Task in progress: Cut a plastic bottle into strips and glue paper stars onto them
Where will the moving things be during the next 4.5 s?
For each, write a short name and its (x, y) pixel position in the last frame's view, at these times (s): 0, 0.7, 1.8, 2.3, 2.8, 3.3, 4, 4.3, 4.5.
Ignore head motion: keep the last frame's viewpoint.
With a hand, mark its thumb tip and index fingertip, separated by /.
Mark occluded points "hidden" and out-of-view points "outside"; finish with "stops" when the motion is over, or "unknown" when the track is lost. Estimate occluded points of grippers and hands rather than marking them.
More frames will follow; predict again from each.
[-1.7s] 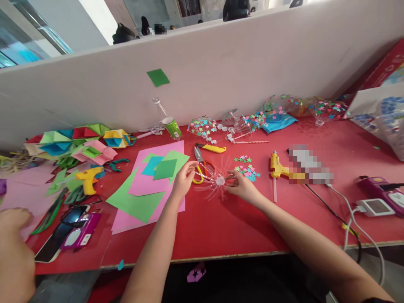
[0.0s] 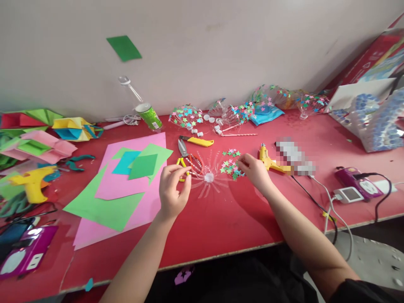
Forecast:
yellow hot glue gun: (269, 162) (269, 162) (244, 163) (235, 184) stops
light green paper star: hidden (211, 178) (209, 176) (198, 171) stops
left hand: (189, 176)/(192, 170) (210, 181)/(209, 189) (208, 179)/(206, 186) (196, 175)/(197, 179) stops
right hand: (239, 163)/(237, 166) (251, 167)/(245, 160) (233, 174)/(232, 172) (227, 192)/(228, 196) (225, 190)/(229, 196) stops

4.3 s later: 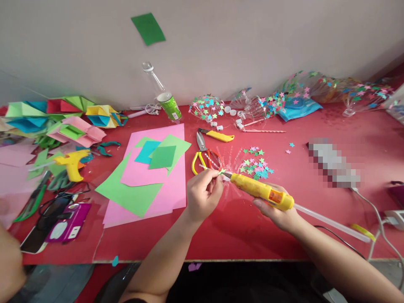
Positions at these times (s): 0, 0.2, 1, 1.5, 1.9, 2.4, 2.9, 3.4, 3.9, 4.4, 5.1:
clear plastic bottle top cut into strips: (227, 177) (227, 177) (227, 177) (227, 177) (227, 177) (227, 177) (227, 177) (225, 170) stops
yellow hot glue gun: (262, 190) (261, 190) (243, 232) (235, 213) stops
light green paper star: (222, 172) (222, 172) (201, 162) (223, 178) (229, 186) (242, 172) (231, 170) (231, 178) (231, 179) (231, 178) (229, 182)
left hand: (220, 176)/(222, 182) (220, 177)/(222, 182) (200, 165)/(202, 170) (221, 180)/(223, 188) (227, 187)/(225, 195) (225, 177)/(226, 175) (230, 175)/(232, 174) (228, 181)/(233, 180) (228, 182)/(235, 179) (231, 182)/(234, 183) (226, 183)/(233, 179)
right hand: (248, 198)/(256, 207) (248, 198)/(256, 206) (257, 236)/(245, 233) (242, 205)/(241, 206) (236, 187)/(233, 190) (245, 172)/(244, 176) (238, 171)/(235, 175) (236, 179)/(233, 182) (237, 185)/(231, 184) (237, 178)/(237, 183) (234, 184)/(233, 188)

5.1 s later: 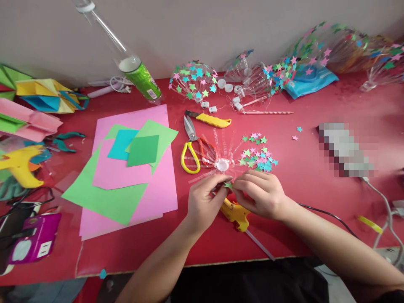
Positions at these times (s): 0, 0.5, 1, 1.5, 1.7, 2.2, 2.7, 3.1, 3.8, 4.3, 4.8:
light green paper star: (229, 184) (228, 186) (231, 185) (231, 182) (230, 181) (227, 181) hidden hidden (228, 182) (229, 180) (228, 155)
left hand: (225, 185)/(234, 181) (225, 185)/(234, 181) (228, 186)/(236, 182) (230, 186)/(235, 187) (230, 185)/(233, 191) (227, 180)/(226, 192) (225, 178)/(224, 188) (227, 179)/(224, 190) (225, 178)/(221, 193) (226, 181)/(227, 185) (223, 181)/(219, 161)
right hand: (235, 188)/(234, 192) (237, 194)/(233, 194) (236, 189)/(234, 189) (237, 183)/(235, 188) (237, 182)/(237, 188) (235, 182)/(231, 184) (235, 183)/(228, 183) (234, 182)/(229, 183) (235, 182)/(229, 182) (235, 180)/(229, 181) (238, 176)/(232, 174)

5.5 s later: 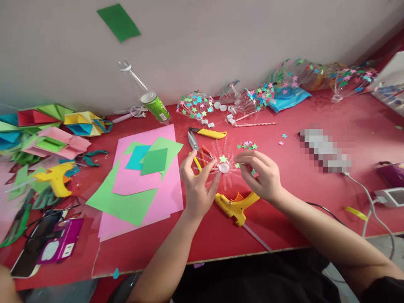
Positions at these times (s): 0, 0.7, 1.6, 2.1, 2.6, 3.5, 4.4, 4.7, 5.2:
light green paper star: (223, 159) (223, 161) (222, 171) (224, 172) (223, 167) (222, 167) (223, 159) (221, 159) hidden
left hand: (219, 174)/(218, 161) (213, 171)/(209, 159) (217, 173)/(214, 159) (218, 169)/(213, 158) (218, 169)/(214, 158) (214, 169)/(208, 154) (223, 173)/(217, 156) (225, 173)/(220, 157) (218, 172)/(223, 164)
right hand: (243, 166)/(233, 165) (237, 167)/(228, 168) (225, 172)/(226, 177) (226, 173)/(226, 178) (226, 173)/(227, 179) (228, 178)/(224, 173) (233, 172)/(230, 155) (231, 178)/(230, 150) (236, 171)/(234, 165)

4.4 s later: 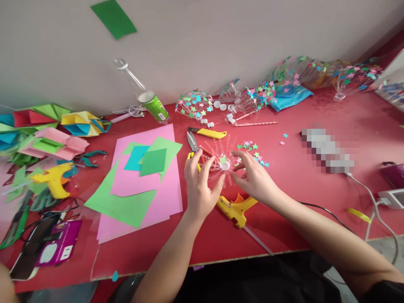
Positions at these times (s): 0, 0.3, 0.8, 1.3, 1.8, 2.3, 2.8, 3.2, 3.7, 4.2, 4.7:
left hand: (223, 175)/(217, 157) (225, 175)/(220, 158) (218, 173)/(223, 165) (227, 174)/(223, 172) (221, 174)/(216, 163) (221, 175)/(220, 166) (224, 174)/(222, 165) (223, 174)/(222, 166) (224, 175)/(222, 167) (216, 176)/(214, 169) (203, 176)/(205, 172)
right hand: (234, 173)/(230, 155) (232, 179)/(230, 151) (236, 172)/(234, 166) (235, 167)/(225, 167) (233, 165)/(228, 166) (231, 167)/(225, 167) (229, 167)/(225, 169) (230, 169)/(225, 173) (235, 170)/(227, 168) (250, 158)/(242, 155) (263, 164)/(261, 167)

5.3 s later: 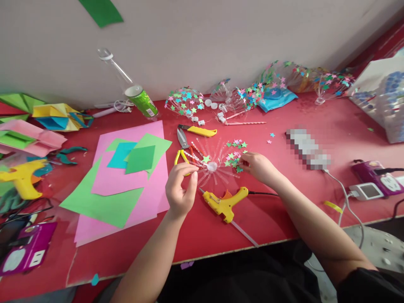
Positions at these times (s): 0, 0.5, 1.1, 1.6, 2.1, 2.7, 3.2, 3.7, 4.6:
yellow hot glue gun: (223, 205) (223, 205) (223, 205) (219, 206) (229, 183) stops
green paper star: hidden hidden (212, 183) (188, 168) (188, 166) (195, 169) stops
left hand: (194, 173)/(198, 171) (209, 183)/(212, 180) (211, 185)/(213, 188) (185, 171)/(188, 173) (184, 170)/(186, 172) (192, 174)/(194, 176) stops
right hand: (242, 165)/(242, 169) (235, 170)/(234, 174) (227, 186)/(223, 187) (237, 198)/(226, 199) (223, 192)/(228, 189) (221, 191)/(234, 193) stops

